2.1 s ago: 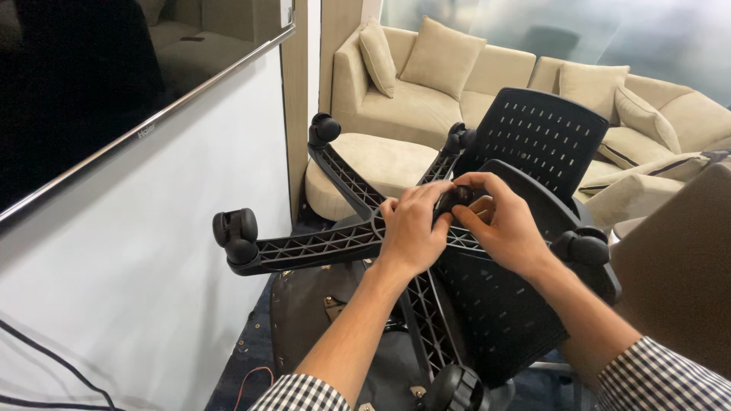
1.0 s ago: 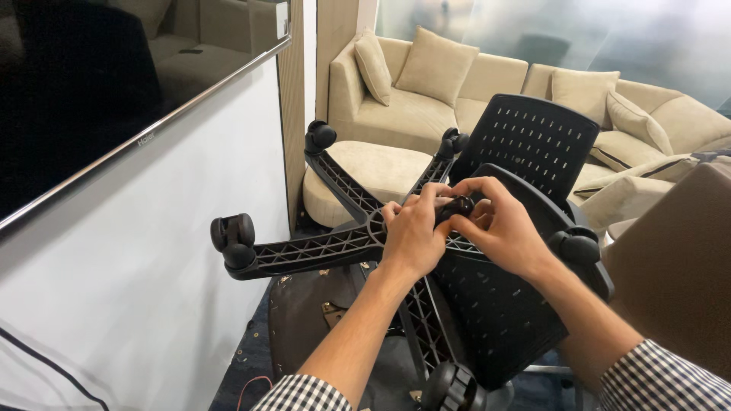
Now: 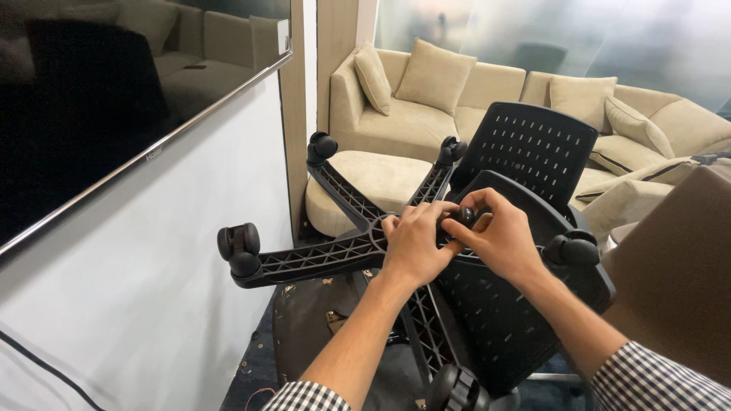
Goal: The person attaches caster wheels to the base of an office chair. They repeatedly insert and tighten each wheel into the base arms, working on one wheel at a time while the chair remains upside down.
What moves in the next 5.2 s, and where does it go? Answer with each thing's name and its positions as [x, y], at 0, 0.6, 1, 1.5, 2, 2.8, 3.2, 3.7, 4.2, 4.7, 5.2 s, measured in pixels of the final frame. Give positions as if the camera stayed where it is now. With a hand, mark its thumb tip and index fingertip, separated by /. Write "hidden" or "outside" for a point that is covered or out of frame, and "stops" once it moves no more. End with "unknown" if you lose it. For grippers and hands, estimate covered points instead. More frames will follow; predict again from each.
left hand: [462, 243]/[454, 212] [456, 236]/[452, 209] [451, 236]/[455, 207] [455, 233]/[454, 203] [452, 226]/[451, 202] [454, 229]/[456, 197] [446, 235]/[448, 207] [452, 230]/[448, 202] [459, 240]/[452, 204] [447, 238]/[449, 208] [446, 227]/[443, 200]
right hand: [450, 225]/[466, 210] [448, 229]/[459, 205] [450, 227]/[464, 204] [451, 223]/[461, 204] [451, 224]/[464, 203] [450, 227]/[461, 202] [442, 234]/[450, 206] [446, 224]/[448, 199] [452, 228]/[473, 213] [444, 232]/[462, 206] [444, 225]/[453, 200]

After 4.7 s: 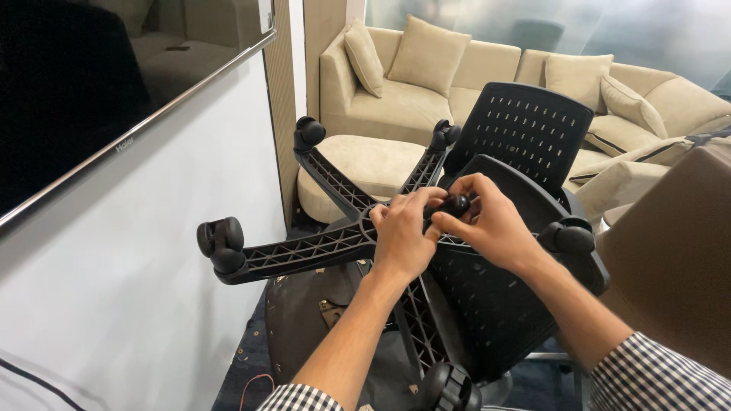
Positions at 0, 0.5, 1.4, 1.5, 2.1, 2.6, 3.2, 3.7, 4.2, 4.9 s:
left hand: [440, 226]/[441, 195] [438, 214]/[436, 187] [440, 215]/[441, 186] [449, 235]/[439, 199] [433, 221]/[437, 189] [445, 218]/[441, 188] [446, 221]/[446, 191] [459, 238]/[449, 199] [447, 227]/[445, 194] [447, 216]/[449, 192]

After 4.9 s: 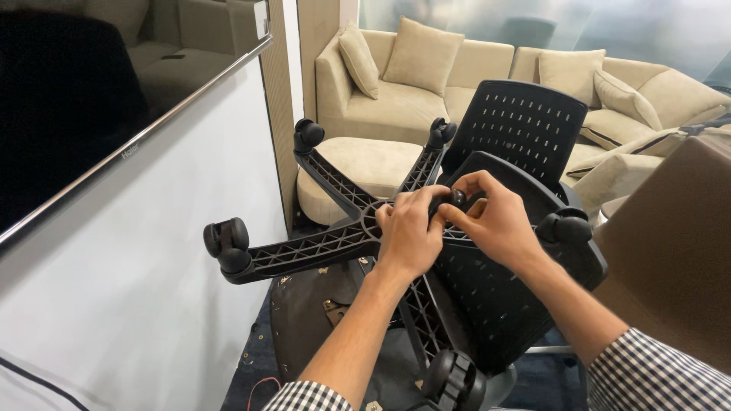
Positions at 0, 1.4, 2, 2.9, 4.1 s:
left hand: [447, 213]/[448, 189] [442, 228]/[436, 204] [449, 235]/[436, 200] [455, 224]/[437, 195] [449, 219]/[441, 185]

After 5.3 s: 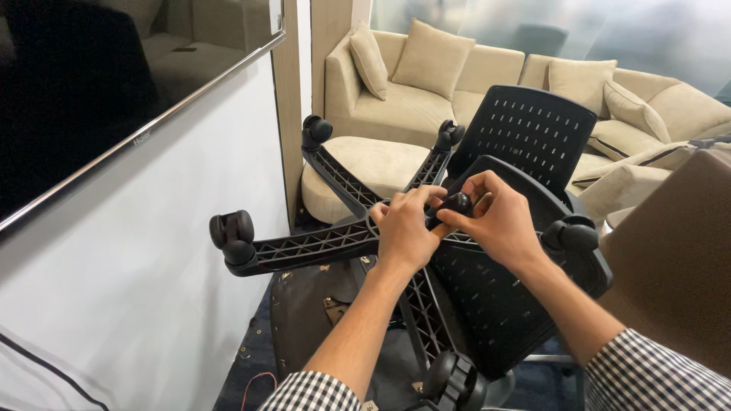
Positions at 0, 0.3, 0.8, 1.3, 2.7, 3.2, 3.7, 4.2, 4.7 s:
black-handled screwdriver: [448, 207] [449, 205] [451, 202] [448, 203] [448, 203] [479, 185] [485, 182] [472, 190] [447, 197]
left hand: [452, 228]/[441, 198] [453, 229]/[451, 194] [449, 226]/[444, 196] [450, 217]/[443, 189] [446, 225]/[445, 194] [427, 271]/[373, 219] [397, 272]/[371, 207] [366, 263]/[386, 200] [453, 225]/[442, 197]
right hand: [444, 216]/[467, 197] [448, 217]/[463, 196] [446, 209]/[461, 192] [448, 211]/[459, 185] [441, 215]/[450, 184] [493, 170]/[502, 157] [500, 170]/[506, 156] [480, 186]/[485, 170] [451, 201]/[457, 173]

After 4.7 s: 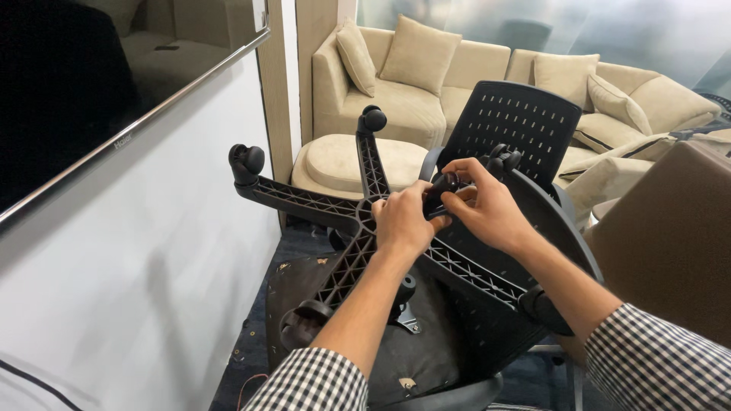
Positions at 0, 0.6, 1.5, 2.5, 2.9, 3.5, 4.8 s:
left hand: [445, 221]/[432, 193] [442, 213]/[432, 187] [431, 209]/[431, 181] [434, 204]/[433, 181] [435, 201]/[434, 176] [435, 211]/[432, 184] [436, 203]/[434, 178]

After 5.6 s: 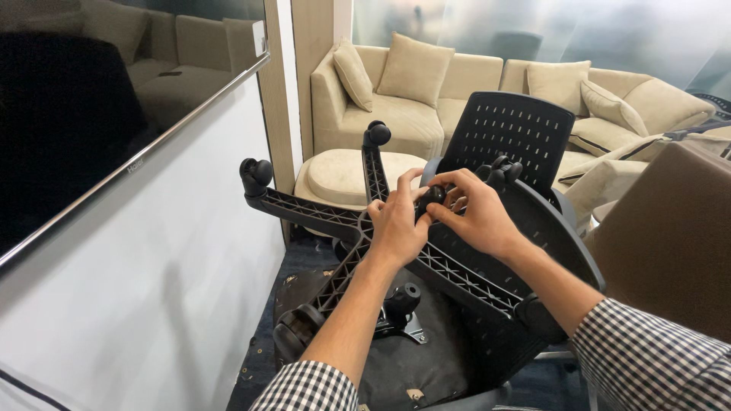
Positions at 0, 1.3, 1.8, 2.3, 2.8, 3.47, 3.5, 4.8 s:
left hand: [433, 213]/[420, 170] [433, 213]/[425, 179] [430, 218]/[428, 189] [439, 220]/[425, 181] [435, 223]/[425, 189] [431, 220]/[424, 186] [432, 220]/[424, 187] [430, 223]/[426, 199]

